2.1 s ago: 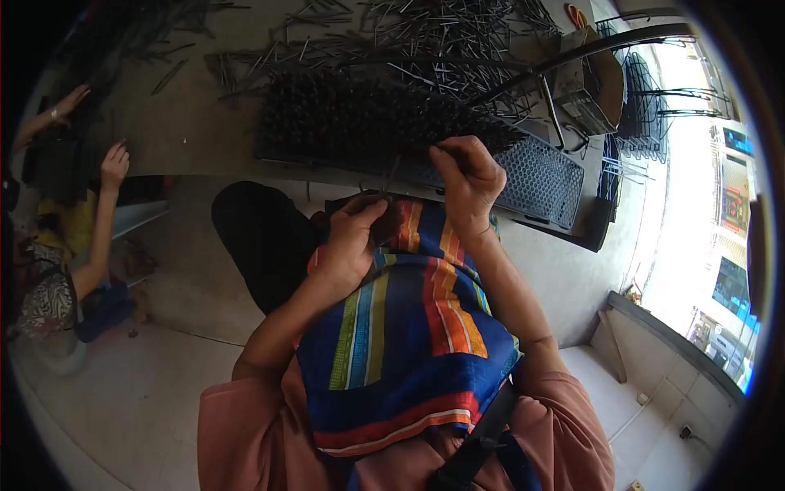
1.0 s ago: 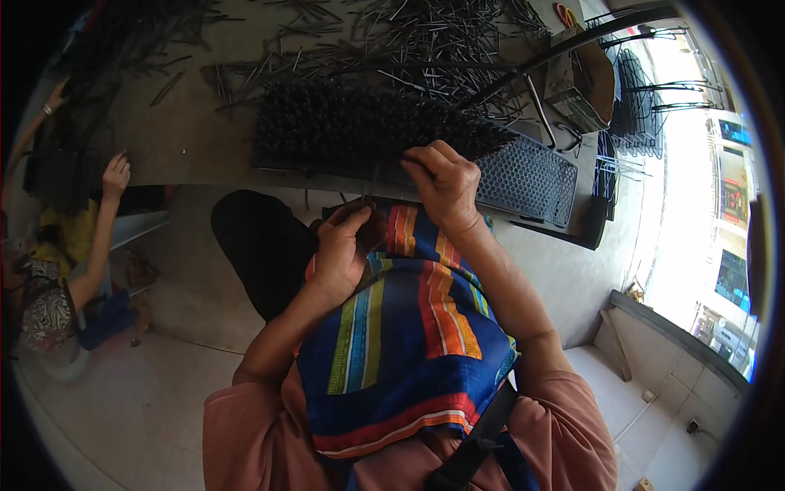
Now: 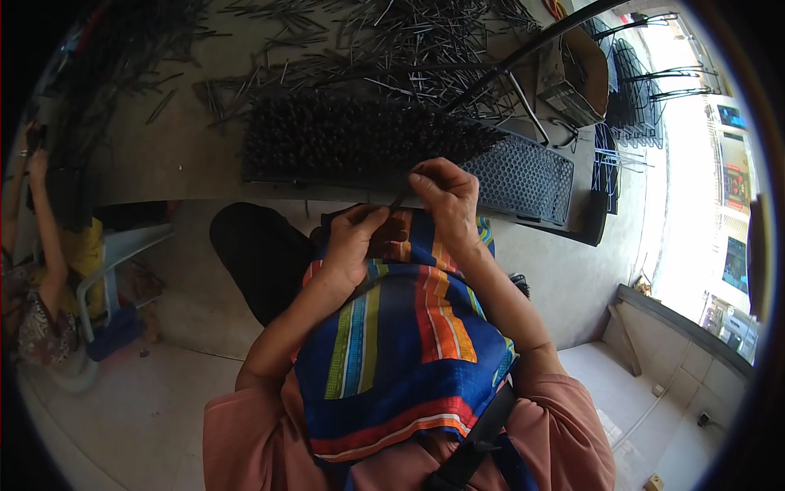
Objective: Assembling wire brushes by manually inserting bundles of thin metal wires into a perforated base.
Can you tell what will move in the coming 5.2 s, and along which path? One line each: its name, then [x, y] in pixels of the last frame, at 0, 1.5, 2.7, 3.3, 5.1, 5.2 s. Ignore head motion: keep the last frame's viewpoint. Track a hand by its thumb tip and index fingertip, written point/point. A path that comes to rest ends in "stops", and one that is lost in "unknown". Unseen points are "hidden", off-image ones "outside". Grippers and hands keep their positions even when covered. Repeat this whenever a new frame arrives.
left hand: [385, 207]/[394, 209] [393, 219]/[406, 204] [394, 226]/[399, 223] [383, 229]/[387, 225] [435, 97]/[483, 59] [436, 105]/[485, 67]
right hand: [405, 185]/[403, 180] [392, 175]/[384, 163] [431, 163]/[433, 156] [421, 176]/[422, 166] [425, 249]/[427, 240] [425, 248]/[427, 238]

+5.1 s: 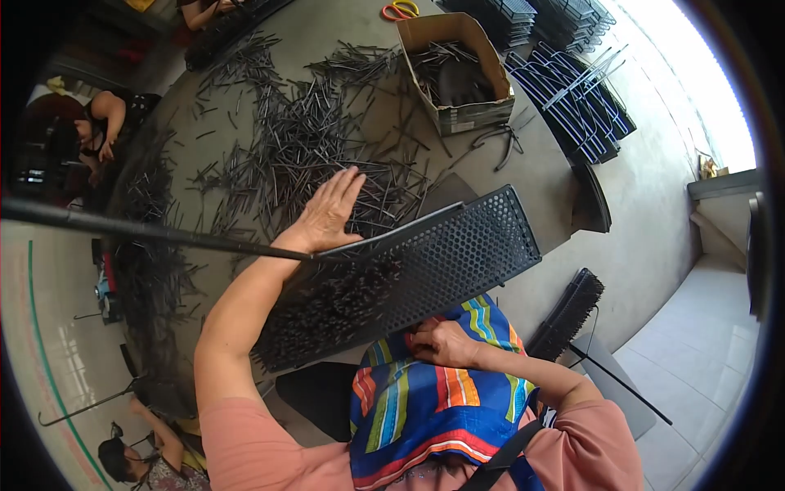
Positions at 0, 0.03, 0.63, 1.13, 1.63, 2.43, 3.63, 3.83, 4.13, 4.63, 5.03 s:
thick bundle of dark metal wires: hidden hidden hidden hidden hidden [247, 159] [257, 164] [264, 173] [288, 202] [270, 218] [273, 165]
left hand: [351, 232]/[354, 171] [358, 236]/[363, 173] [334, 229]/[303, 189] [327, 218]/[303, 177] [303, 209]/[279, 181] [271, 162]/[264, 155] [271, 161]/[270, 160] [284, 181]/[282, 174] [301, 223]/[309, 205] [286, 226]/[285, 207] [286, 164]/[272, 154]
right hand: [419, 355]/[417, 347] [419, 354]/[418, 345] [424, 344]/[416, 338] [420, 341]/[420, 338] [418, 341]/[421, 336] [299, 193]/[298, 159] [285, 164]/[283, 177] [277, 170]/[277, 181] [278, 147]/[272, 157] [314, 138]/[325, 148] [298, 136]/[286, 159]

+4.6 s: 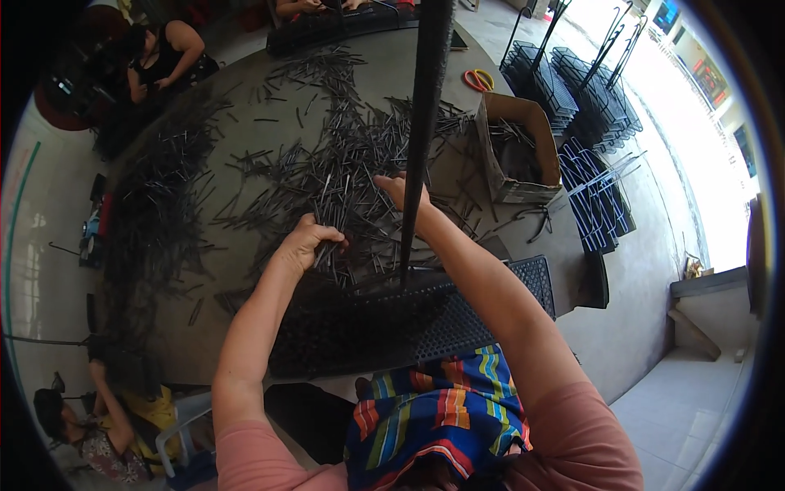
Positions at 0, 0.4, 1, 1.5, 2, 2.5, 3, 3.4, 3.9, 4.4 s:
thick bundle of dark metal wires: [329, 226] [359, 178] [323, 210] [252, 286] [258, 318] [229, 336] [234, 345] [321, 404] [362, 399] [374, 389]
left hand: [344, 239]/[344, 221] [379, 182]/[368, 167] [319, 185]/[323, 184] [237, 261]/[243, 257] [256, 325]/[249, 302] [240, 334]/[233, 325] [246, 343]/[243, 341] [336, 411]/[336, 405] [384, 404]/[383, 397] [391, 391]/[392, 390]
right hand: [393, 169]/[396, 181] [388, 161]/[364, 177] [433, 154]/[418, 165] [337, 316]/[324, 305] [289, 293]/[269, 293] [257, 315]/[243, 319] [335, 410]/[329, 407] [339, 403]/[338, 397] [383, 389]/[385, 389] [415, 355]/[416, 353]

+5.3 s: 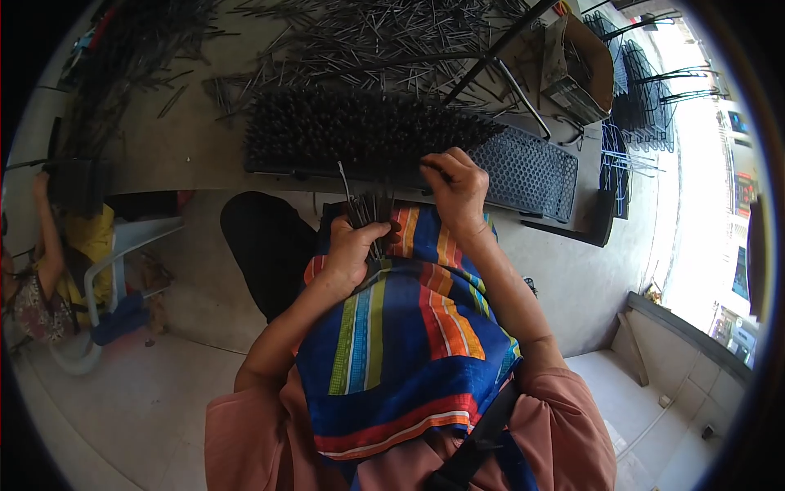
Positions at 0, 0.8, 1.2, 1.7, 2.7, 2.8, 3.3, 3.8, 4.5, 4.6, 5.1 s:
thick bundle of dark metal wires: [367, 216] [330, 216] [330, 213] [331, 210] [336, 207] [335, 208] [334, 212] [332, 209] [351, 214] [357, 212] [354, 206]
left hand: [386, 224]/[388, 215] [353, 222]/[356, 213] [349, 217]/[354, 209] [350, 215]/[353, 212] [355, 214]/[360, 205] [355, 214]/[360, 205] [355, 216]/[356, 209] [354, 214]/[355, 204] [372, 224]/[378, 210] [378, 226]/[384, 210] [372, 214]/[377, 203]
right hand: [429, 169]/[431, 160] [379, 155]/[382, 153] [366, 158]/[366, 151] [351, 158]/[351, 149] [390, 155]/[391, 148] [391, 158]/[392, 150] [385, 165]/[385, 157] [368, 164]/[365, 157] [390, 179]/[388, 180] [390, 185]/[389, 190] [407, 158]/[410, 154]

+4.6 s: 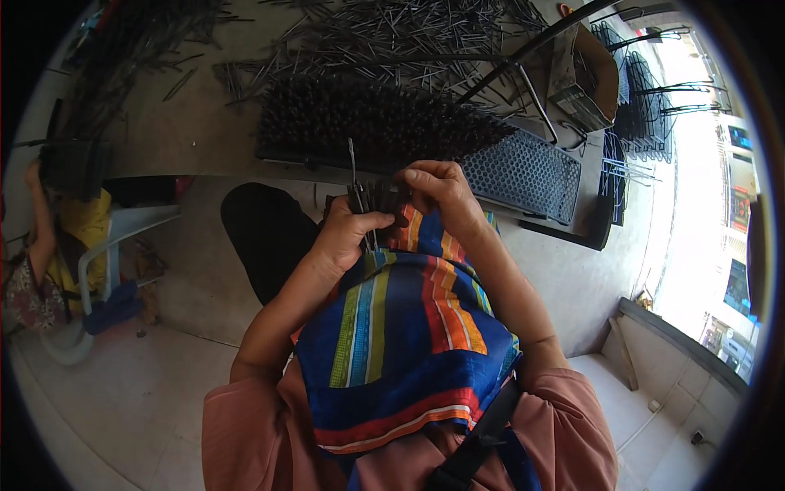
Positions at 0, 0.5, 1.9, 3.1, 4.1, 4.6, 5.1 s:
left hand: [390, 219]/[396, 203] [382, 207]/[388, 196] [380, 206]/[382, 196] [391, 212]/[396, 203] [391, 210]/[393, 202] stops
right hand: [404, 179]/[402, 184] [422, 153]/[425, 149] [406, 164]/[397, 144] [436, 159]/[437, 154] [433, 159]/[433, 152] [428, 161]/[431, 154] [419, 158]/[418, 148]

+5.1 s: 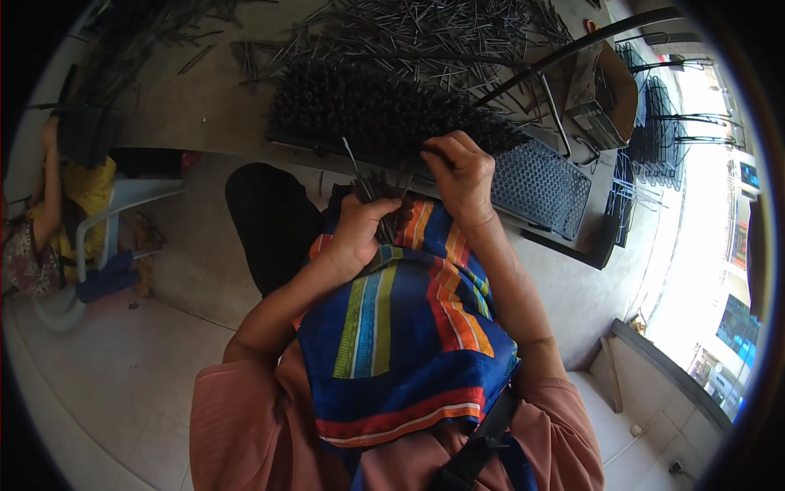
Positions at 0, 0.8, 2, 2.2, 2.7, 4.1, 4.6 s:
thick bundle of dark metal wires: [377, 196] [384, 199] [398, 204] [405, 204] [406, 204] [414, 208] [404, 203]
left hand: [397, 202]/[399, 191] [403, 202]/[408, 192] [418, 206]/[421, 199] [429, 211]/[433, 206] [421, 210]/[429, 207] [432, 210]/[442, 211] [419, 204]/[428, 203]
right hand: [432, 156]/[432, 146] [421, 186]/[424, 182] [439, 185]/[445, 177] [431, 202]/[433, 196] [494, 171]/[493, 167] [446, 196]/[444, 196] [485, 174]/[484, 170]

